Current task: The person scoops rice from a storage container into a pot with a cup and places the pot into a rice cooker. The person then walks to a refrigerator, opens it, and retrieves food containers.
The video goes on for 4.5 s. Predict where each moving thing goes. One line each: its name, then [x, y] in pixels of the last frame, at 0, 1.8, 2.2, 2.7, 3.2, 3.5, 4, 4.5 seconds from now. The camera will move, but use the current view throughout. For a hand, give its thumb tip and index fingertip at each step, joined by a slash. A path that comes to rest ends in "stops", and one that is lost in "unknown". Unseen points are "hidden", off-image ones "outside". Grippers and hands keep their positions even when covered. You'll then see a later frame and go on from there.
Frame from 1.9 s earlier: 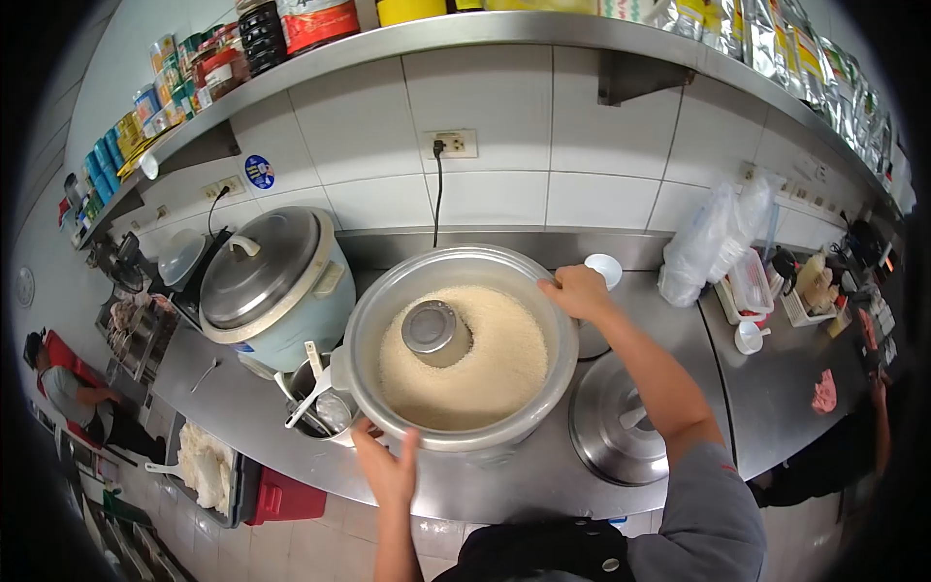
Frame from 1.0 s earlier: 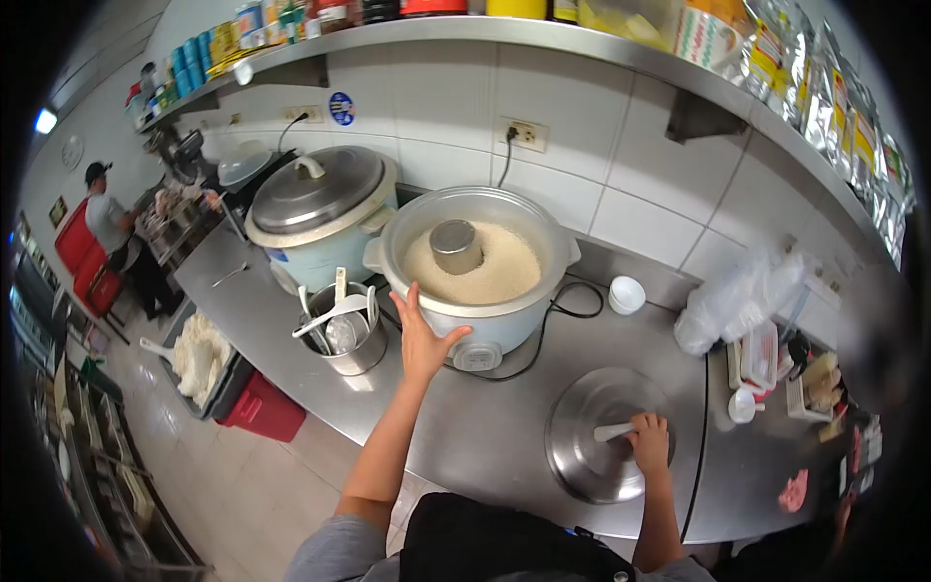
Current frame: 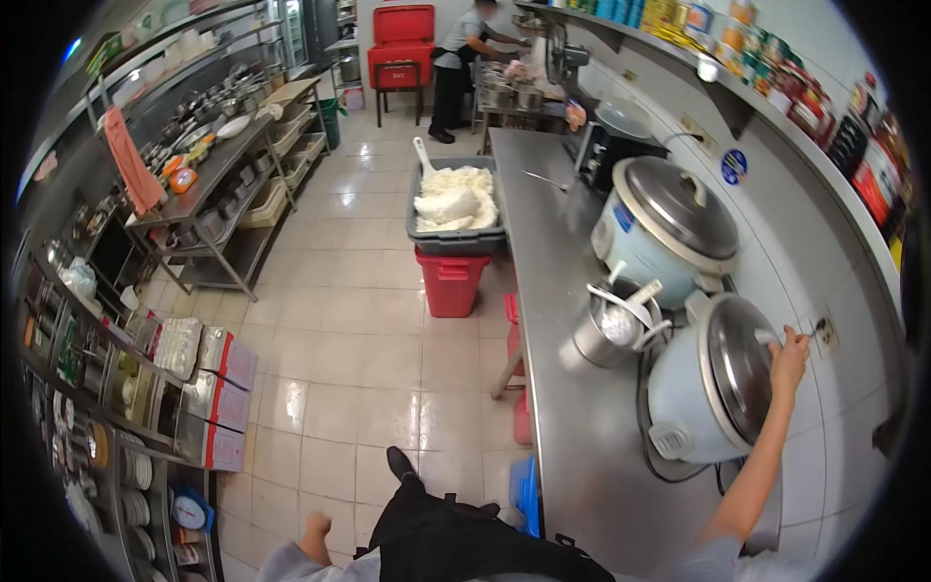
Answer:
left hand: [331, 523]/[325, 519] [251, 293]/[251, 297] [298, 164]/[299, 165] [278, 199]/[278, 204] [330, 113]/[330, 116] [333, 112]/[332, 116] [324, 121]/[322, 125] [339, 76]/[338, 77]
right hand: [778, 343]/[786, 330] [438, 246]/[439, 257] [413, 230]/[412, 239] [373, 128]/[374, 131] [406, 145]/[406, 146] [405, 127]/[405, 129] [367, 75]/[366, 78] [355, 29]/[350, 29]

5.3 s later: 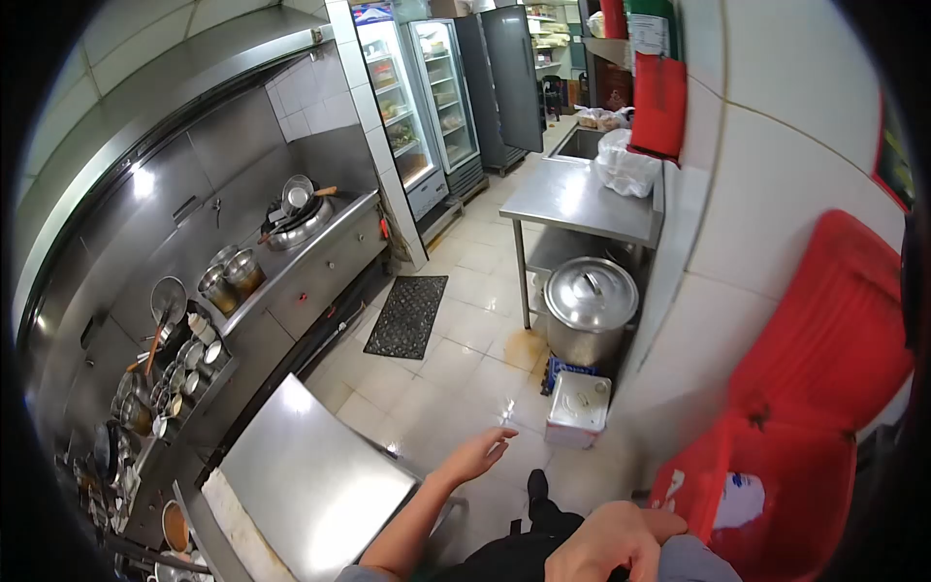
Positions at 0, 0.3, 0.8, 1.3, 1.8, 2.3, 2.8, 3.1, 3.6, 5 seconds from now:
left hand: [503, 450]/[510, 439] [448, 410]/[449, 403] [403, 333]/[405, 333] [414, 263]/[413, 265] [403, 273]/[401, 282] [438, 185]/[438, 187] [439, 205]/[439, 208] [404, 158]/[402, 159] [368, 124]/[360, 131] [397, 120]/[390, 124]
right hand: outside [603, 278]/[609, 293] [429, 187]/[425, 196] [463, 93]/[454, 98] [454, 76]/[448, 81] [468, 72]/[463, 74] [471, 70]/[466, 71] [466, 112]/[465, 112] [503, 161]/[505, 163] [424, 117]/[416, 114]

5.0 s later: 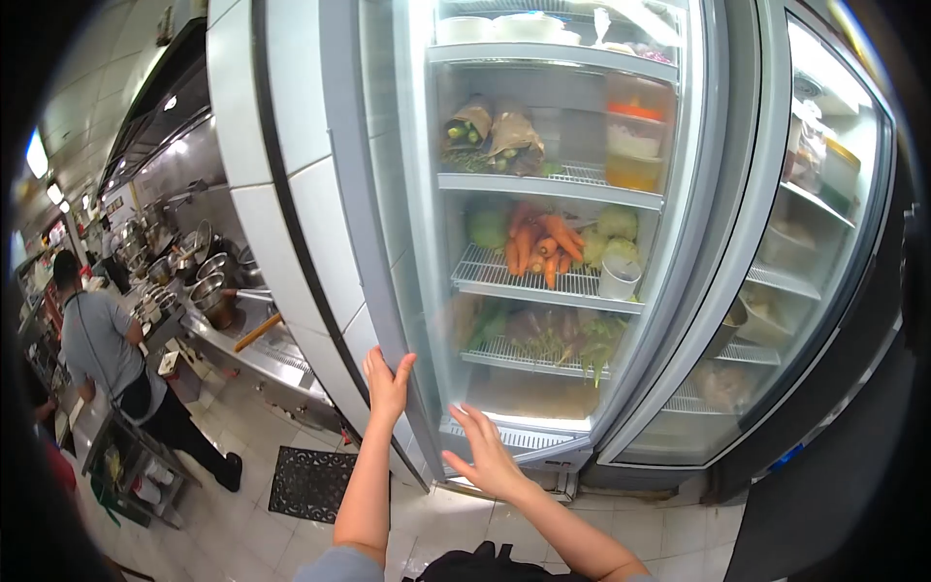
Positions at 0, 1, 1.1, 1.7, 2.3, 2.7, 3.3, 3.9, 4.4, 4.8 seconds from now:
glass refrigerator door: [524, 233] [761, 264] [787, 280] [799, 328] [801, 305] stops
stack of white rectangular food containers: [582, 137] [582, 137] [582, 137] [582, 137] [582, 137] [582, 137] [556, 124] [562, 130] [574, 138] [578, 125]
left hand: [414, 357]/[384, 348] outside outside [482, 544]/[497, 539] [468, 443]/[483, 437] [447, 398]/[453, 389] [422, 404]/[423, 395] [420, 418]/[421, 411] [385, 437]/[389, 430] [408, 426]/[416, 416]
right hand: [446, 456]/[454, 412] outside/[666, 575] outside/[701, 573] [773, 576]/[787, 568] [606, 270]/[605, 255] [553, 142]/[570, 118] [539, 138]/[578, 115] [547, 139]/[588, 118] [562, 152]/[606, 127] [573, 146]/[624, 110]

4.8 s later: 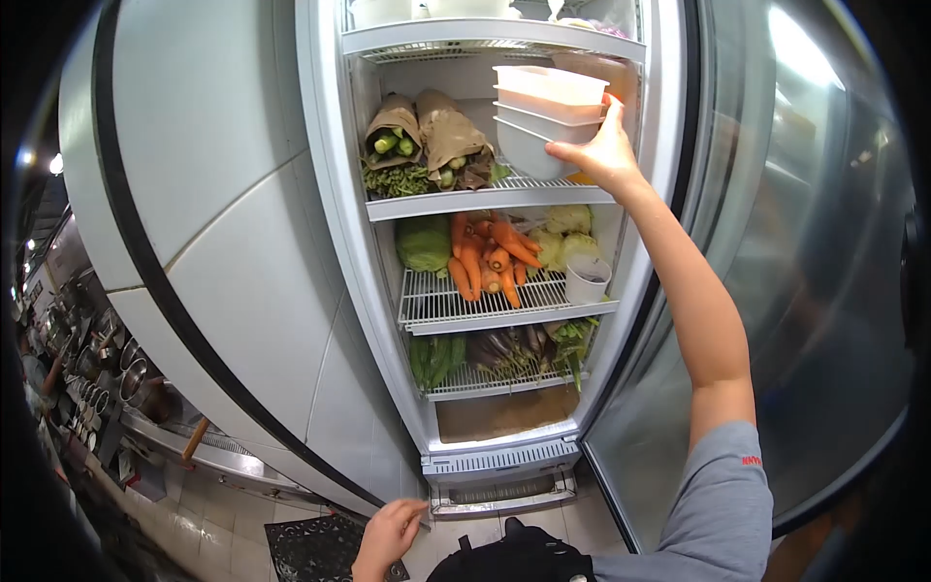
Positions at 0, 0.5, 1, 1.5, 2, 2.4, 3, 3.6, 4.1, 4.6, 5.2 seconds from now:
stack of white rectangular food containers: [548, 119] [539, 346] [493, 439] [437, 456] [408, 486] [406, 488] [407, 479] [422, 478] stops
clear plastic bag of produce: hidden hidden hidden hidden hidden [532, 257] [518, 269] stops
small round white plastic tub: [588, 278] [588, 278] [588, 278] [588, 278] [588, 278] [588, 278] [588, 278] [583, 278] [566, 280] stops
left hand: [421, 521]/[424, 507] [482, 452]/[438, 357] [495, 490]/[475, 448] [462, 482]/[446, 464] [445, 510]/[416, 500] [445, 519]/[409, 507] [447, 509]/[412, 497] [458, 507]/[415, 495] [460, 504]/[428, 489] stops
right hand: [553, 149]/[606, 98] [562, 413]/[599, 317] [554, 464]/[535, 393] [537, 234]/[528, 209] [550, 196]/[552, 187] [525, 232]/[531, 223] [569, 248]/[577, 239] [568, 280]/[573, 251] [554, 280]/[550, 254] [549, 274]/[547, 251] [568, 298]/[552, 258]

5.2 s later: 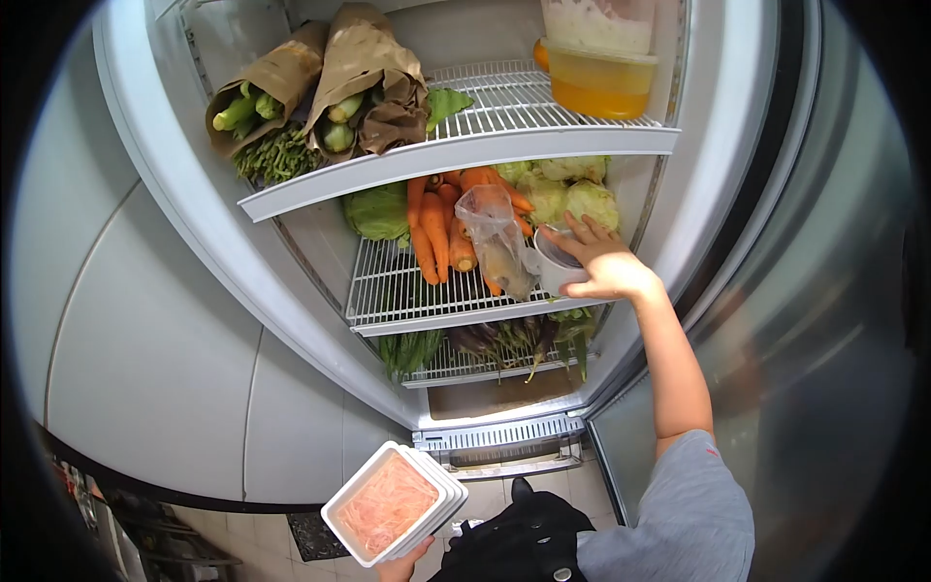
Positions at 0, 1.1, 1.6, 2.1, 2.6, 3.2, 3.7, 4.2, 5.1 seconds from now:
stack of white rectangular food containers: [393, 505] [398, 506] [401, 497] [397, 503] [391, 517] [357, 544] [350, 563] [343, 560] hidden
left hand: [427, 538]/[397, 518] [428, 539]/[412, 530] [429, 533]/[407, 518] [426, 539]/[403, 523] [429, 552]/[396, 530] outside/[360, 554] outside/[351, 571] outside/[347, 571] unknown
right hand: [568, 292]/[546, 231] [586, 290]/[548, 224] [573, 282]/[550, 223] [566, 285]/[546, 237] [534, 276]/[539, 236] [563, 347]/[588, 300] [563, 413]/[579, 378] [539, 280]/[553, 250] outside

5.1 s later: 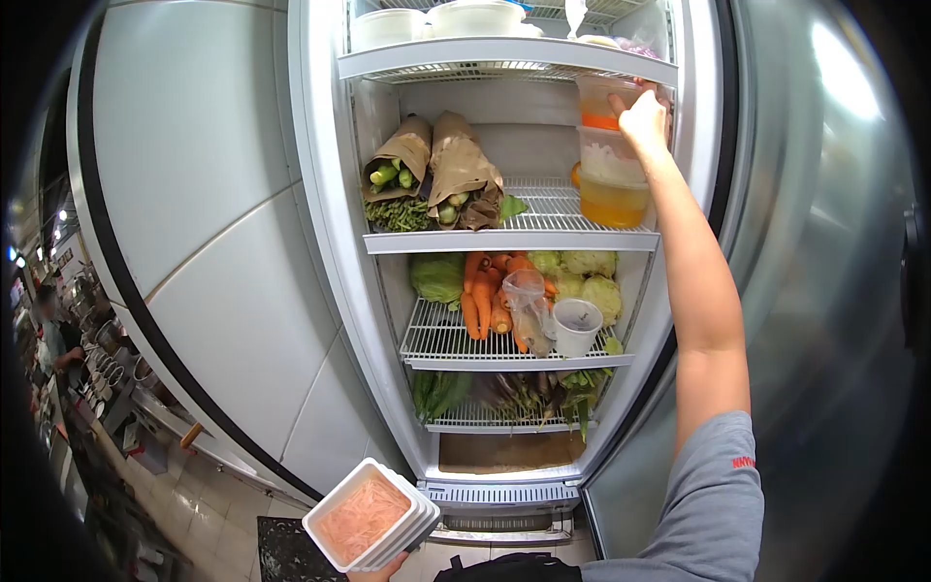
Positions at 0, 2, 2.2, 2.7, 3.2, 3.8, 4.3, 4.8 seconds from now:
clear container with orange contents: [614, 105] [596, 98] [597, 100] [595, 99] [616, 103] stops
right hand: [612, 100]/[644, 84] [567, 100]/[640, 86] [571, 93]/[644, 75] [575, 84]/[634, 73] [606, 105]/[646, 80] [603, 98]/[656, 104] [609, 92]/[644, 82] [618, 85]/[641, 85]

